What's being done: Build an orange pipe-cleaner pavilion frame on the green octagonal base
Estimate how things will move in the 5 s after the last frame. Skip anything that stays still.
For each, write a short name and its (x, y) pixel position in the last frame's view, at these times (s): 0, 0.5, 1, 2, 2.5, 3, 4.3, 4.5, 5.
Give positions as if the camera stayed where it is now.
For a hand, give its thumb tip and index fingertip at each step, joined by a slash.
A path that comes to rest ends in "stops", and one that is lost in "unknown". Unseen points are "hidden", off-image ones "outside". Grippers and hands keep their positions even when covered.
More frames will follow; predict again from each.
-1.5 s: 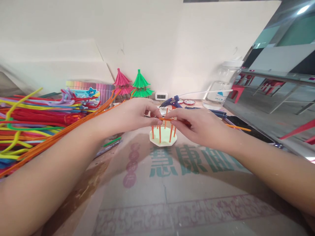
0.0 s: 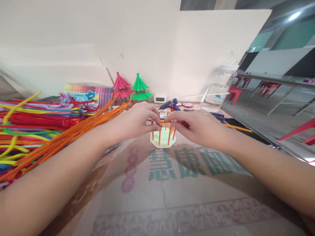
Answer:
long orange pipe cleaner: (227, 126) (227, 127) (228, 126) (169, 121) (233, 90) (226, 106) (228, 124) (227, 123) (217, 114)
left hand: (161, 128)/(161, 130) (162, 122)/(161, 126) (162, 124)/(161, 127) (167, 120)/(164, 121) (162, 118)/(159, 122) (164, 120)/(160, 123) (161, 127)/(163, 127) (163, 126)/(163, 127) (165, 123)/(163, 126)
right hand: (174, 123)/(166, 123) (174, 124)/(166, 126) (174, 124)/(165, 123) (175, 118)/(170, 121) (185, 115)/(180, 121) (176, 118)/(171, 118) (172, 122)/(167, 124) (173, 122)/(167, 125) (176, 124)/(172, 126)

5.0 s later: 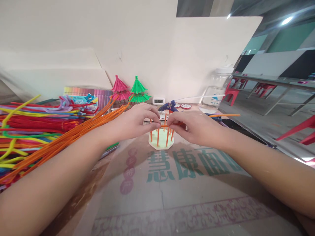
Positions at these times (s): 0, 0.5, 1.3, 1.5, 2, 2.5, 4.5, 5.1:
long orange pipe cleaner: (213, 116) (212, 116) (212, 115) (211, 115) (224, 111) (239, 106) (203, 52) (216, 81)
left hand: (163, 125)/(162, 128) (162, 125)/(161, 128) (161, 126)/(161, 128) (161, 126)/(161, 128) (169, 116)/(175, 115) (176, 112)/(179, 112) (161, 89)/(156, 101) (168, 112)/(167, 117)
right hand: (174, 126)/(170, 128) (173, 126)/(171, 130) (172, 127)/(171, 129) (172, 128)/(171, 129) (174, 116)/(175, 118) (181, 108)/(178, 110) unknown

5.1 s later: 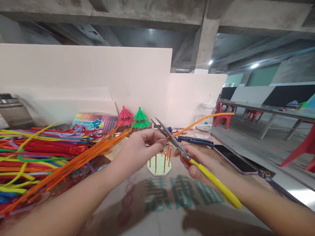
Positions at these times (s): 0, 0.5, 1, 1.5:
long orange pipe cleaner: (199, 121) (189, 124) (189, 163) (189, 163)
scissors with red and yellow handles: (195, 163) (197, 166) (203, 148) (194, 170)
left hand: (167, 142)/(166, 146) (170, 142)/(168, 147) (148, 121)/(147, 120) (143, 124)/(146, 124)
right hand: (188, 170)/(171, 157) (181, 172)/(175, 155) (191, 148)/(195, 152) (190, 162)/(189, 158)

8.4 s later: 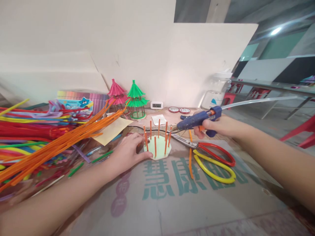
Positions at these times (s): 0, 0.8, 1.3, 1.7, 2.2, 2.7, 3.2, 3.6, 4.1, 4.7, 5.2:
short orange pipe cleaner piece: hidden hidden (209, 177) (204, 178) (189, 154) (167, 120) (168, 121) (163, 131) (161, 135) stops
blue hot glue gun: (199, 120) (166, 113) (166, 113) (167, 113) (164, 113) stops
left hand: (154, 154)/(150, 145) (139, 108)/(139, 98) (153, 110)/(155, 105) (194, 173)/(202, 177) (197, 154)/(199, 157) (170, 124)/(167, 130) (151, 133)/(148, 131) (156, 142)/(155, 136) (158, 141)/(157, 140) stops
right hand: (201, 124)/(201, 136) (168, 119)/(170, 119) (174, 121)/(171, 117) (179, 121)/(177, 116) (194, 100)/(192, 103) (166, 117)/(165, 121) (172, 120)/(167, 123) (167, 126)/(166, 133) (166, 129)/(165, 134) (165, 129)/(166, 137) (165, 130)/(164, 137)

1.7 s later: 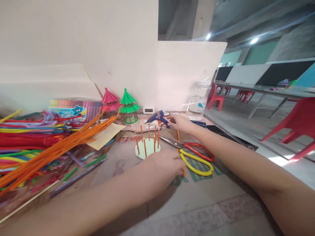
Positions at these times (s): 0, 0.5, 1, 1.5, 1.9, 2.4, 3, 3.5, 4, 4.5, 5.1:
short orange pipe cleaner piece: (184, 172) (168, 152) (147, 126) (150, 126) (148, 134) (148, 138) stops
left hand: (177, 169)/(184, 172) (178, 152)/(180, 154) (152, 129)/(151, 133) (139, 137)/(136, 135) (145, 144)/(144, 139) (147, 144)/(146, 143) stops
right hand: (168, 124)/(167, 120) (177, 107)/(175, 109) (148, 123)/(147, 126) (155, 125)/(151, 128) (153, 130)/(152, 136) (153, 132)/(152, 137) (151, 132)/(153, 139) (151, 134)/(152, 140) (152, 131)/(151, 134) (149, 137)/(150, 140) (150, 135)/(151, 139)

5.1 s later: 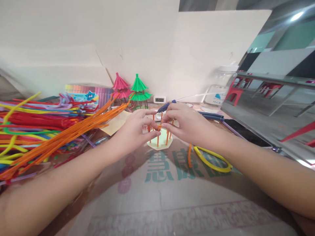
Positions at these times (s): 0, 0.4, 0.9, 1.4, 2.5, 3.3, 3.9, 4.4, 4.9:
left hand: (160, 132)/(160, 131) (159, 133)/(159, 132) (160, 132)/(159, 131) (161, 134)/(159, 126) (153, 114)/(150, 112) (165, 138)/(169, 122) (167, 140)/(169, 125) (168, 141)/(169, 127) (161, 129)/(164, 120)
right hand: (164, 123)/(165, 128) (164, 123)/(165, 128) (166, 116)/(165, 120) (173, 122)/(168, 124) (182, 119)/(187, 123) (169, 138)/(164, 136) (166, 140)/(165, 144) stops

